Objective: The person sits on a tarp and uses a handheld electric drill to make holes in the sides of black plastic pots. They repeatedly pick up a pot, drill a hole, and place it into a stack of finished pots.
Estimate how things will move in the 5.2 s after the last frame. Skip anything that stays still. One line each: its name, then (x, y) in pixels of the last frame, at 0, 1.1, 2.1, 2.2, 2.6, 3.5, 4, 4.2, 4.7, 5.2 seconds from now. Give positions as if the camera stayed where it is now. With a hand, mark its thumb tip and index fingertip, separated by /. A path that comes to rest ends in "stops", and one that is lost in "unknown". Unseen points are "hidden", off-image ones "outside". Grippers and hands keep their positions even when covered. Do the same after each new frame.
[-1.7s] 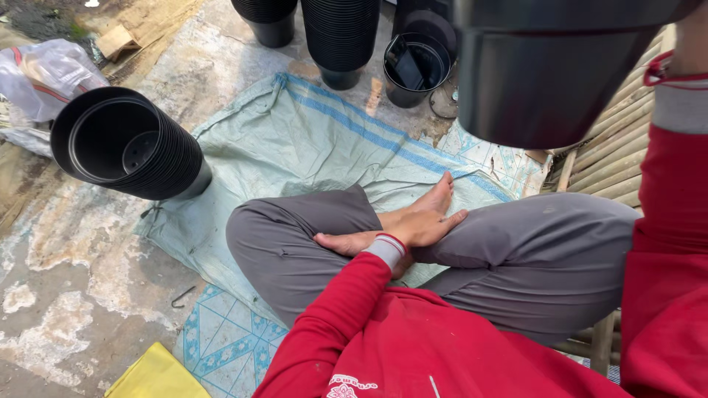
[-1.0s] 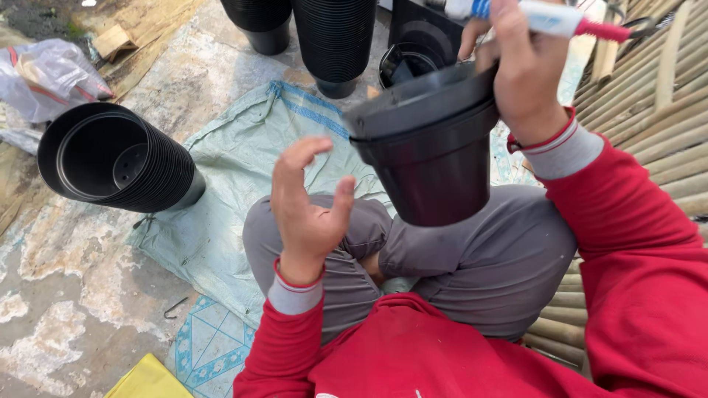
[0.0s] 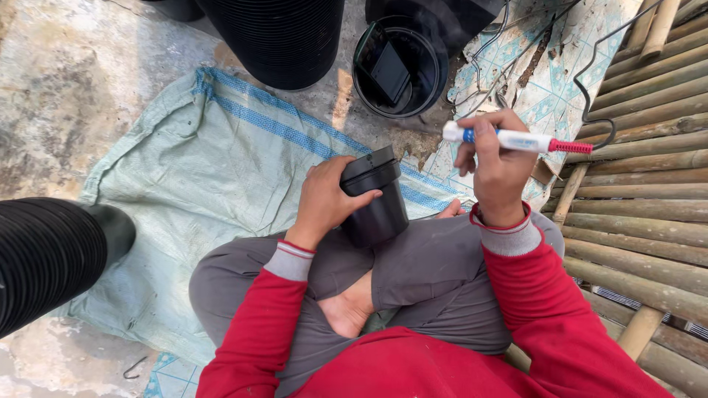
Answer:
white soldering iron with red end: (511, 139) (481, 176) (473, 177) (470, 174) (456, 156) (448, 159) (443, 165) (492, 166) (478, 115) (479, 122)
black plastic pot with holes in rim: (367, 164) (376, 149) (376, 153) (376, 150) (375, 148) (376, 144) (376, 144) (377, 142) (398, 171) (408, 175)
black plastic pot: (374, 208) (381, 201) (379, 205) (378, 204) (380, 202) (380, 200) (379, 200) (382, 197) (404, 245) (416, 238)
left hand: (378, 194)/(354, 160) (349, 151)/(350, 159) (351, 153)/(351, 163) (349, 151)/(350, 161) (348, 148)/(348, 158) (347, 146)/(347, 158) (349, 146)/(348, 158) (348, 144)/(344, 157) (281, 151)/(335, 168) (389, 183)/(371, 190)
right hand: (486, 119)/(469, 124) (454, 157)/(443, 166) (443, 160)/(437, 167) (439, 158)/(434, 165) (424, 147)/(423, 155) (416, 146)/(417, 154) (416, 152)/(419, 158) (458, 144)/(456, 150) (485, 101)/(456, 107) (456, 110)/(444, 112)

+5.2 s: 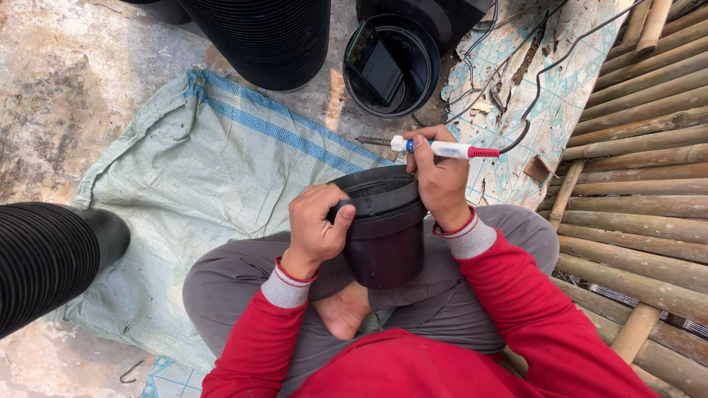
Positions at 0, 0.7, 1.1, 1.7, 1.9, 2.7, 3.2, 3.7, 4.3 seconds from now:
white soldering iron with red end: (438, 148) (461, 182) (449, 191) (447, 190) (444, 190) (425, 182) (419, 183) (418, 182) (478, 183)
black plastic pot with holes in rim: (376, 193) (359, 159) (361, 162) (362, 163) (363, 162) (359, 161) stops
black plastic pot: (383, 248) (364, 209) (367, 210) (368, 211) (367, 210) (364, 210) stops
left hand: (356, 203)/(344, 207) (334, 153)/(333, 181) (339, 155)/(334, 182) (341, 156)/(337, 185) (341, 155)/(337, 185) (337, 154)/(334, 183) (336, 154)/(332, 182) (336, 154)/(333, 184) (332, 156)/(332, 176)
right hand: (418, 137)/(409, 138) (432, 162)/(430, 171) (418, 172)/(418, 179) (418, 173)/(417, 180) (416, 173)/(415, 181) (394, 167)/(400, 177) (389, 168)/(396, 177) (386, 168)/(397, 179) (438, 158)/(435, 165)

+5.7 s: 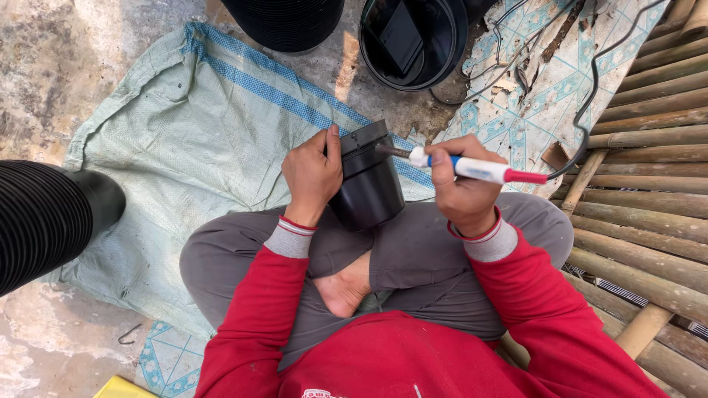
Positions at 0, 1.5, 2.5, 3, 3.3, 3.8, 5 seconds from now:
white soldering iron with red end: (467, 167) (437, 163) (429, 165) (475, 167) (494, 99) (472, 113) (691, 56)
black plastic pot with holes in rim: (363, 136) (368, 135) (368, 135) (365, 131) (370, 148) (390, 163) outside
black plastic pot: (366, 188) (370, 187) (370, 187) (368, 183) (374, 202) (387, 220) outside
left hand: (336, 127)/(333, 151) (342, 127)/(339, 153) (342, 127)/(339, 153) (336, 123)/(335, 148) (309, 131)/(313, 160) (304, 165)/(343, 163) outside
right hand: (438, 148)/(435, 149) (407, 149)/(409, 155) (398, 150)/(404, 157) (443, 148)/(440, 152) (489, 91)/(473, 85) (467, 100)/(450, 99) outside/(677, 42)

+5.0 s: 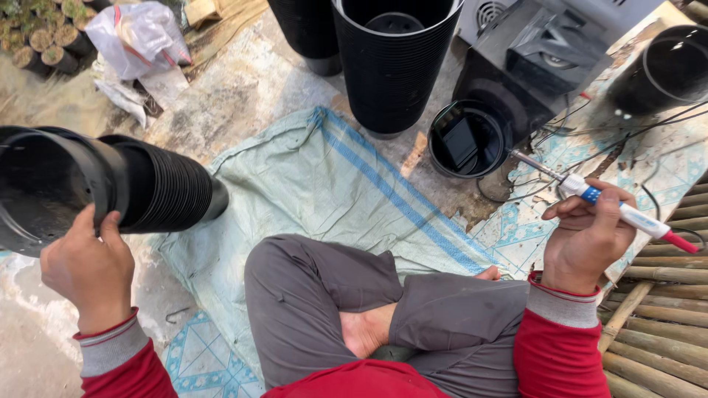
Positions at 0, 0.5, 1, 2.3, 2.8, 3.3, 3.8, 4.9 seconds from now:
white soldering iron with red end: (603, 201) (602, 180) (610, 168) outside (658, 186) (608, 191) (575, 205) (548, 212)
black plastic pot with holes in rim: (42, 190) outside outside outside (501, 124) (458, 181) stops
black plastic pot: (108, 182) (122, 155) (122, 155) (122, 155) (122, 155) (122, 155) hidden hidden
black plastic pot: (396, 17) (396, 17) (396, 17) outside (509, 190) (450, 230) (450, 237) (447, 240)
left hand: (112, 222)/(99, 213) (166, 76)/(172, 45) outside outside (501, 201)/(473, 142) (455, 209)/(449, 172) (443, 179)/(439, 183) (441, 178)/(431, 190)
right hand: (615, 194)/(595, 191) (610, 168)/(594, 168) (616, 154)/(598, 155) outside (679, 187)/(661, 156) (598, 177)/(583, 175) (550, 190)/(541, 192) (523, 195)/(518, 197)

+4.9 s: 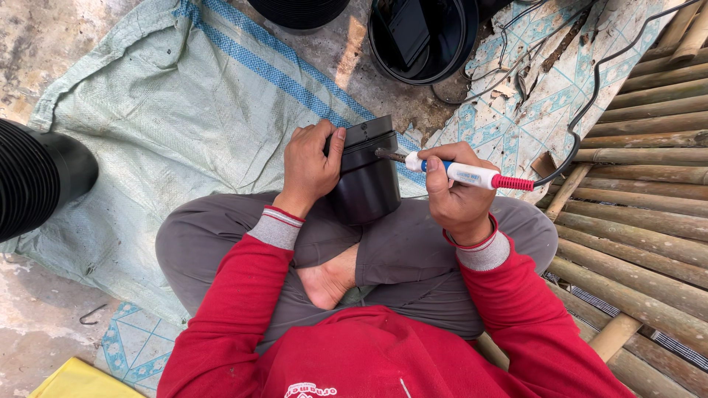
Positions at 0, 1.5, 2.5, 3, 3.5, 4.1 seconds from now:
white soldering iron with red end: (457, 172) (433, 157) (506, 111) (483, 135) (491, 161) (462, 182)
black plastic pot with holes in rim: (367, 130) (363, 128) (371, 155) (398, 163) (368, 139) (367, 128)
black plastic pot: (365, 184) (362, 183) (372, 218) (395, 227) (371, 195) (368, 184)
left hand: (344, 129)/(335, 143) (337, 127)/(330, 142) (307, 134)/(310, 156) (351, 204)/(358, 169) (340, 134)/(327, 160) (342, 121)/(331, 153)
right hand: (431, 157)/(426, 155) (402, 146)/(404, 150) (507, 110)/(487, 97) (464, 119)/(454, 116) (463, 142)/(457, 141) (437, 163)/(431, 163)

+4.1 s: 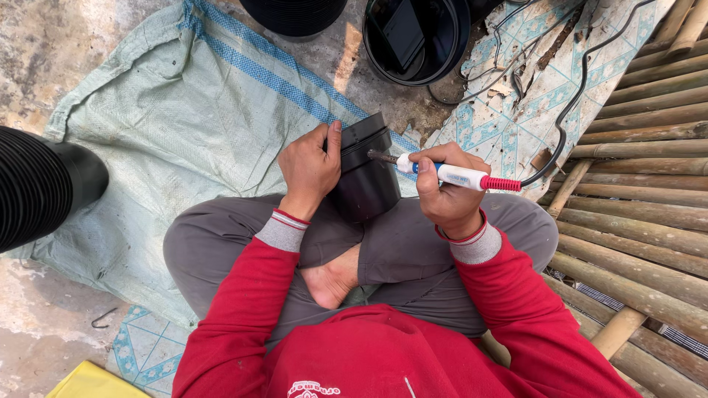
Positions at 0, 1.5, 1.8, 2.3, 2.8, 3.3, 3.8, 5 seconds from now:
white soldering iron with red end: (448, 174) (422, 163) (420, 162) (416, 164) (469, 180) (454, 119) (462, 121) (438, 168)
black plastic pot with holes in rim: (362, 128) (360, 128) (360, 128) (359, 128) (358, 125) (366, 124) (379, 153) (358, 125)
black plastic pot: (364, 180) (362, 181) (362, 181) (361, 181) (361, 178) (360, 207) (383, 212) (359, 179)
left hand: (338, 122)/(329, 153) (337, 122)/(328, 154) (337, 122)/(329, 153) (337, 122)/(328, 152) (333, 122)/(326, 147) (277, 125)/(320, 124) (350, 151)/(337, 172) (334, 116)/(332, 143)
right hand: (424, 157)/(419, 157) (394, 151)/(395, 153) (393, 152)/(392, 152) (389, 153)/(391, 155) (442, 153)/(434, 154) (457, 102)/(429, 102) (444, 107)/(434, 103) (411, 153)/(408, 152)

